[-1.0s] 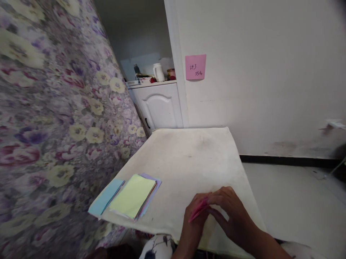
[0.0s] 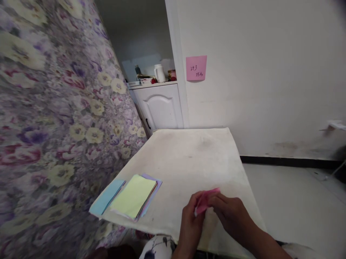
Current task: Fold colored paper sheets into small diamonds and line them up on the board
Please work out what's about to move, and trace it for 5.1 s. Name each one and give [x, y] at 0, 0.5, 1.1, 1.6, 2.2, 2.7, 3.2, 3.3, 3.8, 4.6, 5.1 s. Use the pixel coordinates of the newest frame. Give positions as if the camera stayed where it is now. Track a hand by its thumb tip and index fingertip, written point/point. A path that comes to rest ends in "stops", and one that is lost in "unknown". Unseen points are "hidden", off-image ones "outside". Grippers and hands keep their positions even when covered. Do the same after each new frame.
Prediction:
folded pink paper: [205, 201] [209, 205] [201, 209] [199, 216] [202, 203] [206, 200] [205, 169] [205, 169] [204, 173] [207, 174] [206, 176]
left hand: [208, 206]/[208, 193] [207, 218]/[208, 198] [200, 212]/[205, 209] [191, 216]/[193, 213] [196, 203]/[200, 205] [196, 195]/[198, 207] [205, 171]/[207, 171] [205, 172]/[207, 173] [205, 176]/[206, 177] [209, 179]/[209, 181] [206, 179]/[208, 181]
right hand: [216, 207]/[208, 208] [215, 209]/[208, 213] [209, 219]/[200, 225] [212, 217]/[209, 224] [209, 207]/[213, 209] [209, 203]/[208, 195] [209, 171]/[209, 169] [209, 172]/[209, 169] [213, 172]/[210, 166] [212, 176]/[212, 175] [209, 176]/[210, 179]

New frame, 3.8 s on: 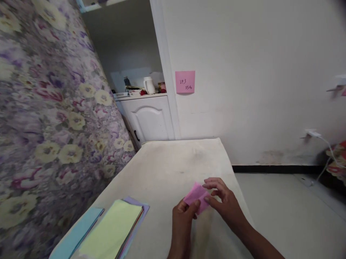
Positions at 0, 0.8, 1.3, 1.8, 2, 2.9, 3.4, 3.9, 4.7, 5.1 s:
folded pink paper: [197, 196] [201, 198] [200, 200] [198, 201] [198, 201] [198, 202] [201, 203] [200, 204] [199, 202] [198, 202]
right hand: [207, 196]/[204, 188] [206, 200]/[207, 199] [203, 202]/[205, 204] [204, 204]/[202, 205] [206, 204]/[203, 206] [213, 204]/[210, 209] [211, 190]/[207, 196] [206, 202]/[208, 201] [207, 206]/[200, 210] [205, 206]/[203, 209]

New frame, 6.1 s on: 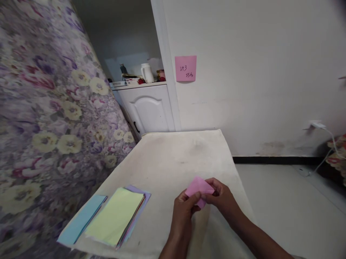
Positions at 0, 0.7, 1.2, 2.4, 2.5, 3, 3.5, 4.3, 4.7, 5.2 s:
folded pink paper: [200, 189] [199, 191] [214, 211] [208, 197] [206, 195] [195, 187] [199, 187] [202, 190] [203, 191] [205, 194]
left hand: [200, 192]/[201, 190] [201, 194]/[202, 199] [211, 212]/[214, 214] [208, 198]/[209, 195] [206, 196]/[207, 194] [196, 191]/[198, 189] [202, 191]/[188, 174] [201, 194]/[202, 188] [201, 194]/[201, 190] [202, 193]/[205, 196]
right hand: [202, 195]/[203, 188] [204, 194]/[207, 197] [206, 201]/[205, 200] [207, 187]/[207, 193] [208, 185]/[209, 187] [201, 195]/[200, 192] [205, 190]/[204, 187] [206, 192]/[205, 189] [206, 192]/[207, 192] [208, 192]/[209, 194]

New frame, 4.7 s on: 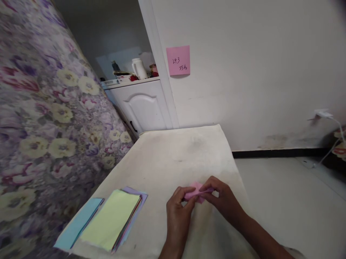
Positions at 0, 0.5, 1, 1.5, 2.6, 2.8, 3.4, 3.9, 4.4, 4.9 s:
folded pink paper: [198, 192] [200, 196] [201, 199] [201, 199] [196, 197] [196, 196] [198, 199] [196, 198] [201, 195] [201, 196]
left hand: [196, 196]/[196, 192] [197, 195]/[200, 198] [194, 192]/[197, 192] [192, 194]/[194, 194] [201, 196]/[204, 201] [201, 196]/[203, 200] [203, 200]/[205, 202] [199, 204]/[204, 190] [194, 192]/[203, 186] [201, 196]/[203, 193]
right hand: [202, 193]/[202, 193] [204, 193]/[204, 195] [204, 194]/[207, 196] [205, 190]/[210, 196] [206, 190]/[210, 197] [207, 192]/[207, 190] [206, 197]/[205, 199] [202, 203]/[200, 205] [206, 200]/[204, 202] [201, 200]/[204, 204]

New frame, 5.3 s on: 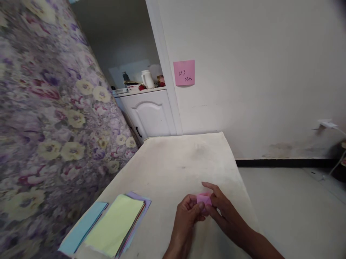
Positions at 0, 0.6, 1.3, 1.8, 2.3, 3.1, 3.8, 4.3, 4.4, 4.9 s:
folded pink paper: [204, 201] [207, 202] [207, 204] [208, 207] [210, 208] [213, 203] [208, 207] [206, 205] [206, 205] [212, 211]
left hand: [204, 202]/[202, 204] [207, 203]/[203, 208] [207, 203]/[209, 207] [202, 199]/[208, 212] [210, 204]/[212, 213] [207, 207]/[209, 210] [214, 210]/[215, 213] [210, 207]/[212, 213] stops
right hand: [209, 205]/[210, 213] [209, 198]/[210, 200] [209, 198]/[212, 201] [209, 197]/[214, 202] [210, 198]/[213, 196] [212, 194]/[219, 202] [209, 204]/[212, 205] [210, 202]/[212, 198] [210, 202]/[211, 196] [209, 201]/[213, 206]

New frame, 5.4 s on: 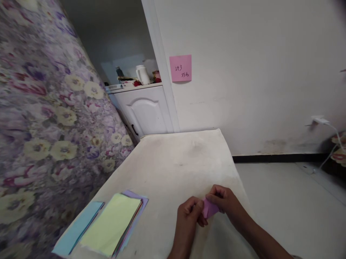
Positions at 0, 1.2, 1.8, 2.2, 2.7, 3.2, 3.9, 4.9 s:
folded pink paper: [210, 208] [204, 201] stops
left hand: [203, 200]/[205, 212] [207, 202]/[207, 209] [208, 203]/[209, 209] [207, 202]/[209, 208] [203, 200]/[207, 205] [201, 200]/[208, 206] [199, 198]/[206, 206] [205, 202]/[204, 206]
right hand: [206, 195]/[214, 201] [206, 199]/[208, 200] [208, 198]/[207, 194] [207, 201]/[208, 203] [204, 199]/[206, 203] [208, 202]/[205, 206] [210, 206]/[203, 206] [203, 200]/[206, 204]

